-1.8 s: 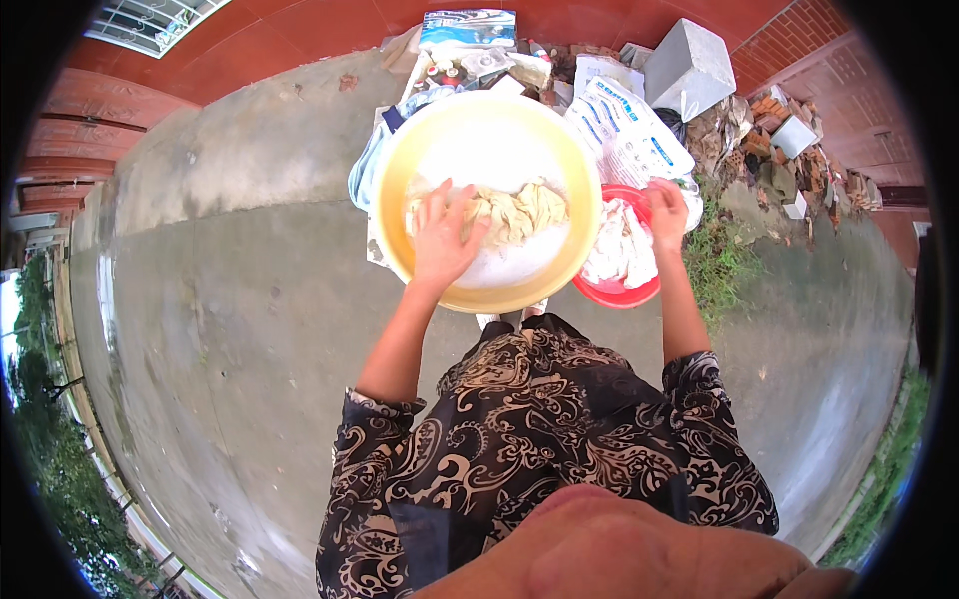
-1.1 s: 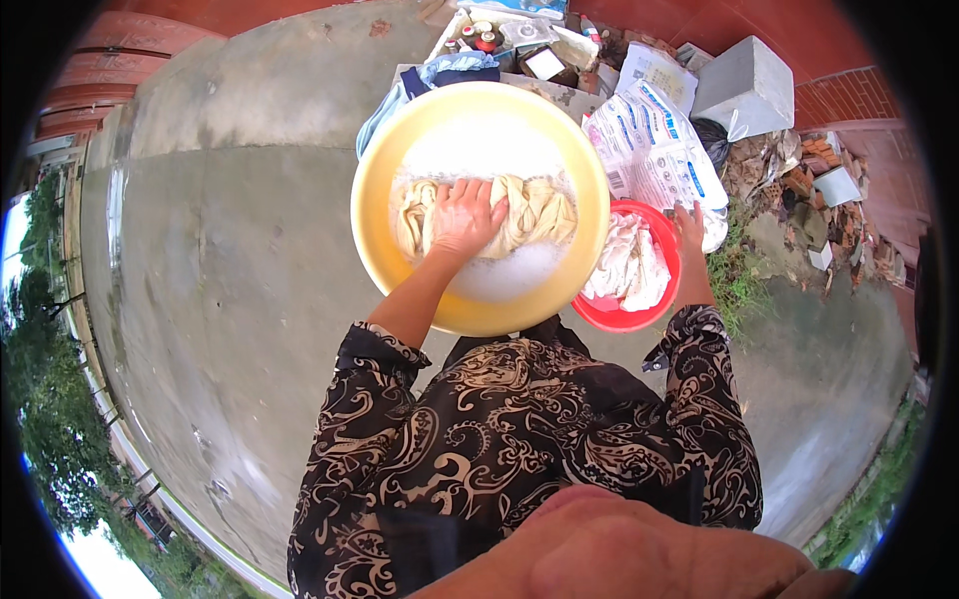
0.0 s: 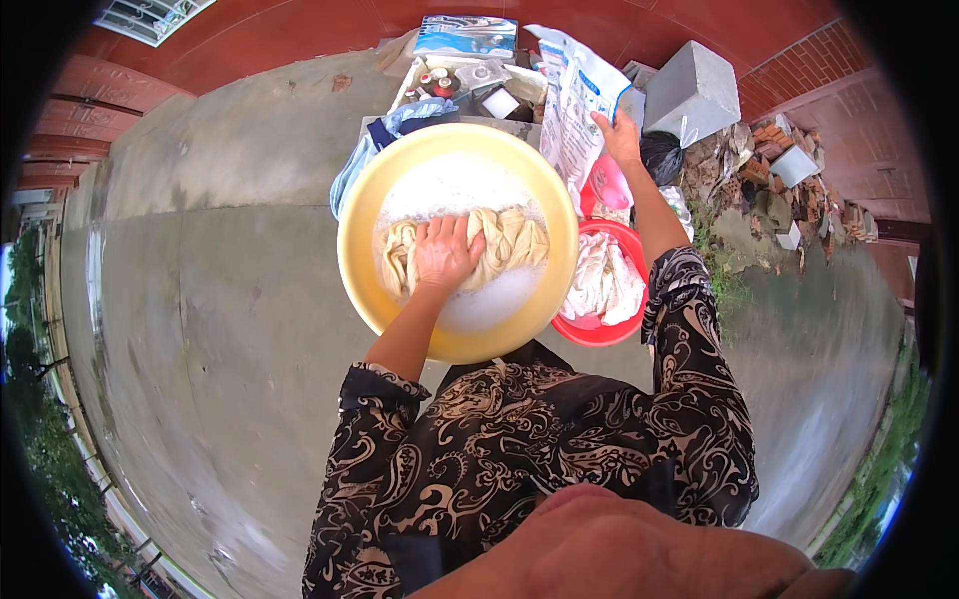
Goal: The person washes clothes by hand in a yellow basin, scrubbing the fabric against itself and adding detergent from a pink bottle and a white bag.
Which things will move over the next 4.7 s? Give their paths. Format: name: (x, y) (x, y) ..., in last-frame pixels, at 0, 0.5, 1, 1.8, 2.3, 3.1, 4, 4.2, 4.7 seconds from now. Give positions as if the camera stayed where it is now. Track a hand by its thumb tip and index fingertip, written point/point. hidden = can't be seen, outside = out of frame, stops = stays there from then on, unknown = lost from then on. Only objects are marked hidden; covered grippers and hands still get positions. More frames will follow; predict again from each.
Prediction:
white and blue detergent bag: (581, 105) (677, 80) (714, 193) (599, 185) (585, 180) (568, 177) (584, 186) (598, 188) (609, 192)
left hand: (478, 237)/(464, 229) (514, 207)/(483, 166) (641, 300)/(652, 239) (629, 297)/(641, 258) (625, 296)/(639, 259) (627, 261)/(637, 252) (623, 264)/(634, 251) (625, 267)/(635, 257) (627, 274)/(639, 265)
right hand: (593, 115)/(601, 107) (755, 31)/(756, 24) unknown

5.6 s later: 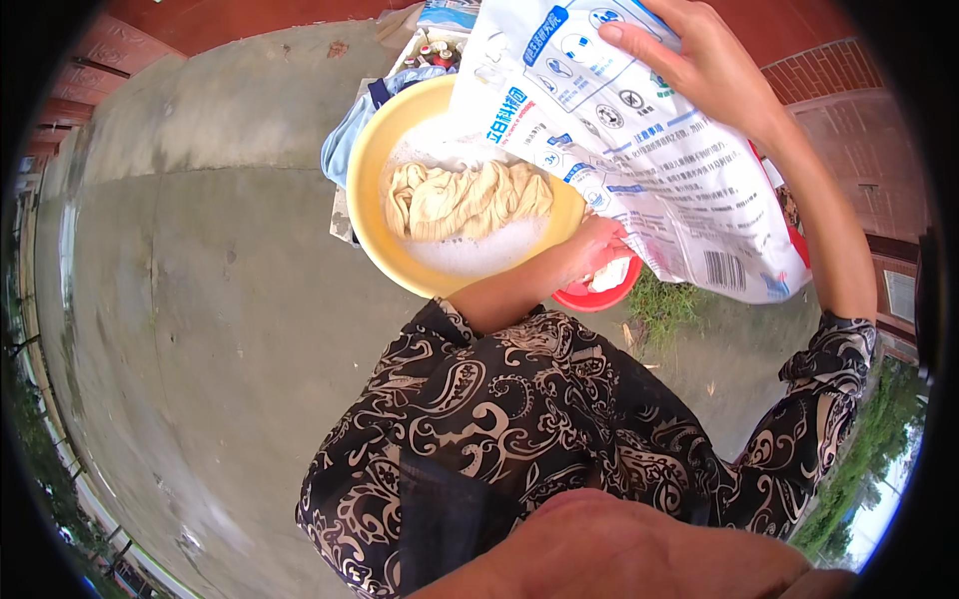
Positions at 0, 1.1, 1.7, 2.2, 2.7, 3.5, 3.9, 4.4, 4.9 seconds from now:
white and blue detergent bag: (632, 141) (651, 151) (731, 183) (646, 103) (585, 147) (600, 135) stops
cream-colored garment: (469, 199) (469, 199) (469, 199) (469, 199) (469, 199) (463, 213) (456, 197) (469, 228) (472, 226)
left hand: (626, 228)/(632, 228) (625, 229)/(631, 225) (636, 129)/(636, 131) (553, 52)/(555, 45) (422, 134)/(423, 114) (451, 172)/(435, 161) (436, 144)/(432, 150) (465, 204)/(456, 173) (457, 165)/(444, 165)
right hand: (616, 37)/(614, 19) (682, 67)/(675, 38) (798, 267)/(802, 254) (700, 181)/(706, 167) (620, 194)/(621, 195) (465, 171)/(472, 160) (470, 155)/(478, 159) (469, 193)/(476, 170) (475, 170)/(484, 171)

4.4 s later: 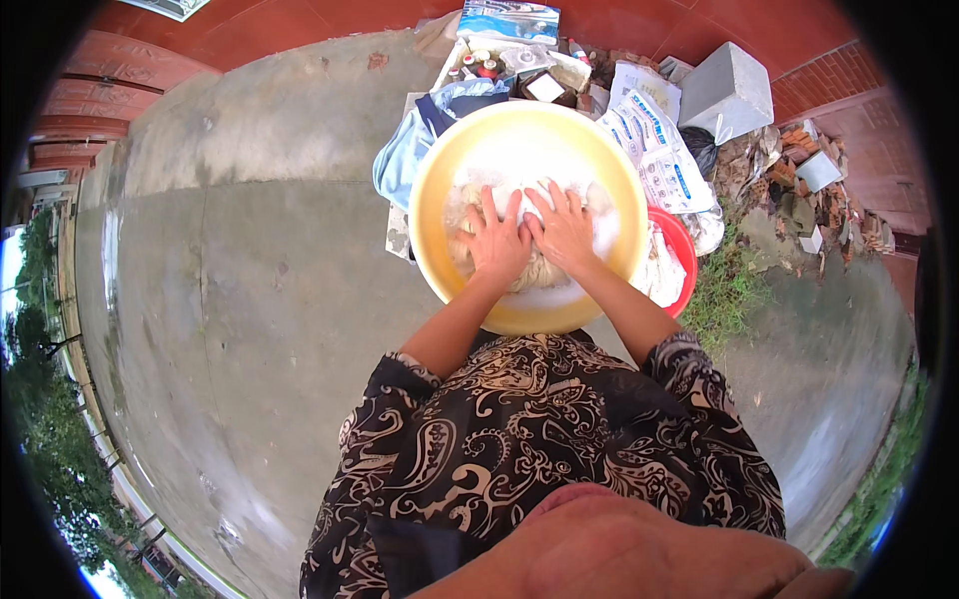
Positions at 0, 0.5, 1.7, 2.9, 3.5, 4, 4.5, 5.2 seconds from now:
cream-colored garment: (529, 252) (531, 246) (524, 241) (521, 235) (522, 224) (517, 236) (502, 211) (530, 223)
left hand: (525, 228)/(514, 197) (515, 185)/(501, 185) (497, 189)/(480, 181) (507, 177)/(495, 181) (466, 183)/(470, 179) (510, 201)/(492, 180) (474, 141)/(481, 148) (481, 203)/(479, 214)
right hand: (528, 217)/(534, 193) (533, 188)/(541, 188) (516, 177)/(523, 180) (507, 172)/(520, 181) (577, 210)/(582, 207) (521, 207)/(530, 206) (520, 186)/(527, 182) (585, 227)/(568, 213)

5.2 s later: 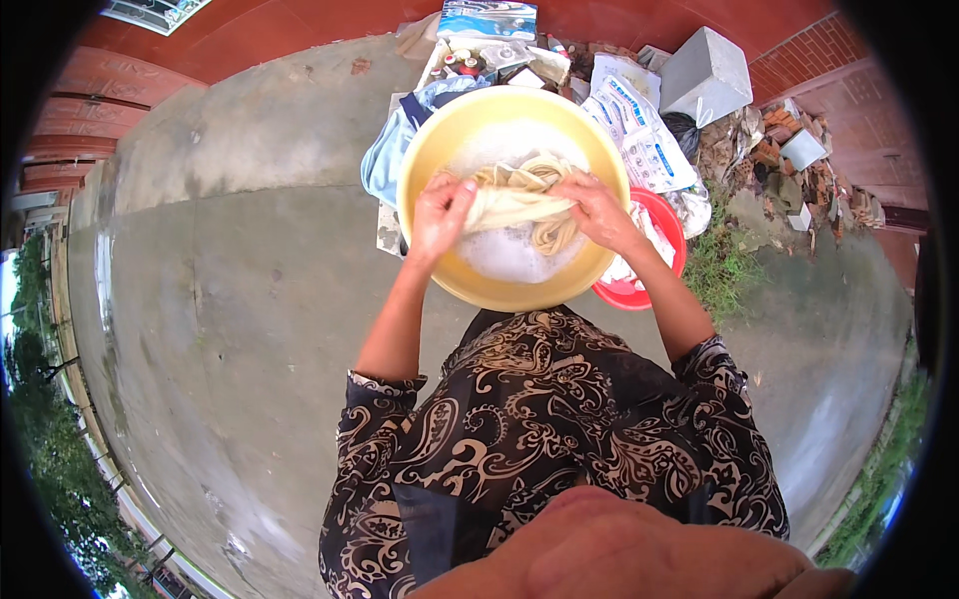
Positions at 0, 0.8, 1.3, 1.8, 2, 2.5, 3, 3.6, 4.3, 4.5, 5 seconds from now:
cream-colored garment: (517, 204) (499, 219) (523, 212) (521, 229) (512, 222) (508, 198) (525, 198) (513, 195) (535, 178) (526, 184) (506, 208)
left hand: (469, 185)/(467, 198) (487, 180)/(478, 176) (508, 187)/(491, 168) (499, 187)/(496, 190) (487, 177)/(476, 173) (456, 139)/(455, 128) (488, 180)/(477, 152) (488, 178)/(479, 178) (485, 178)/(471, 175) (472, 185)/(464, 183) (492, 181)/(477, 155)
right hand: (570, 205)/(553, 192) (503, 161)/(513, 162) (552, 189)/(562, 190) (523, 183)/(527, 181) (513, 164)/(521, 166) (567, 200)/(563, 188) (570, 154)/(558, 159) (551, 175)/(554, 154) (598, 118)/(578, 114) (592, 139)/(580, 128) (505, 184)/(503, 160)

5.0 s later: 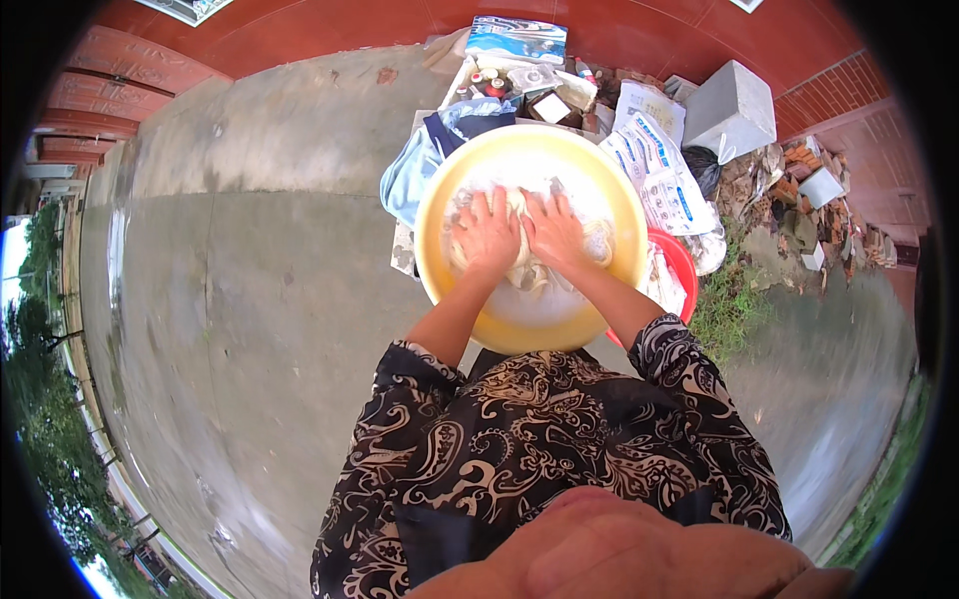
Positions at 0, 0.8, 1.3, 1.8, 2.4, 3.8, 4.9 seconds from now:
cream-colored garment: (523, 247) (528, 246) (529, 258) (529, 254) (530, 262) (534, 258) (539, 261)
left hand: (512, 219)/(498, 190) (495, 184)/(499, 204) (520, 231)/(505, 203) (506, 197)/(495, 201) (519, 258)/(510, 227) (534, 226)/(514, 201) (512, 243)/(499, 243)
right hand: (524, 222)/(524, 197) (553, 216)/(558, 221) (526, 225)/(530, 206) (520, 191)/(530, 192) (542, 261)/(549, 225) (545, 245)/(557, 218) (564, 260)/(569, 230)

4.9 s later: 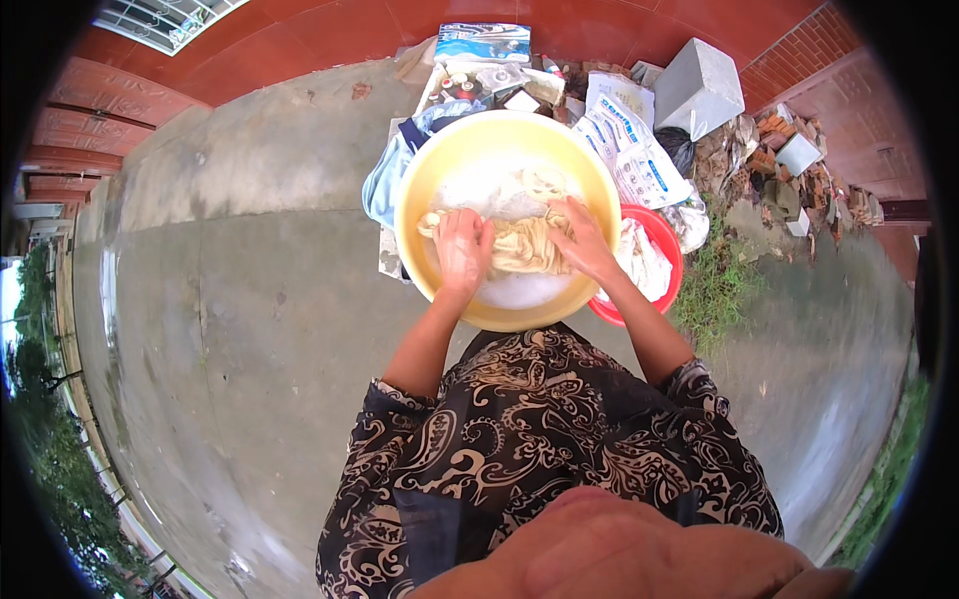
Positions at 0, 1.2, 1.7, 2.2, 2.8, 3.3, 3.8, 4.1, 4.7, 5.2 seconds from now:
cream-colored garment: (517, 240) (509, 230) (513, 246) (515, 231) (511, 246) (503, 257) (490, 245) (488, 242) (509, 239) (509, 233)
left hand: (489, 225)/(476, 226) (467, 185)/(456, 193) (493, 216)/(481, 198) (493, 169)/(484, 184) (492, 241)/(478, 214) (490, 216)/(482, 217) (443, 167)/(447, 167) (459, 241)/(448, 227) (465, 217)/(486, 213) (431, 227)/(429, 204)
right hand: (541, 236)/(543, 209) (544, 204)/(562, 212) (515, 211)/(516, 189) (521, 166)/(527, 180) (519, 243)/(522, 217) (507, 227)/(516, 211) (546, 238)/(544, 232) (501, 232)/(499, 219) (503, 174)/(514, 164) (573, 194)/(580, 171)

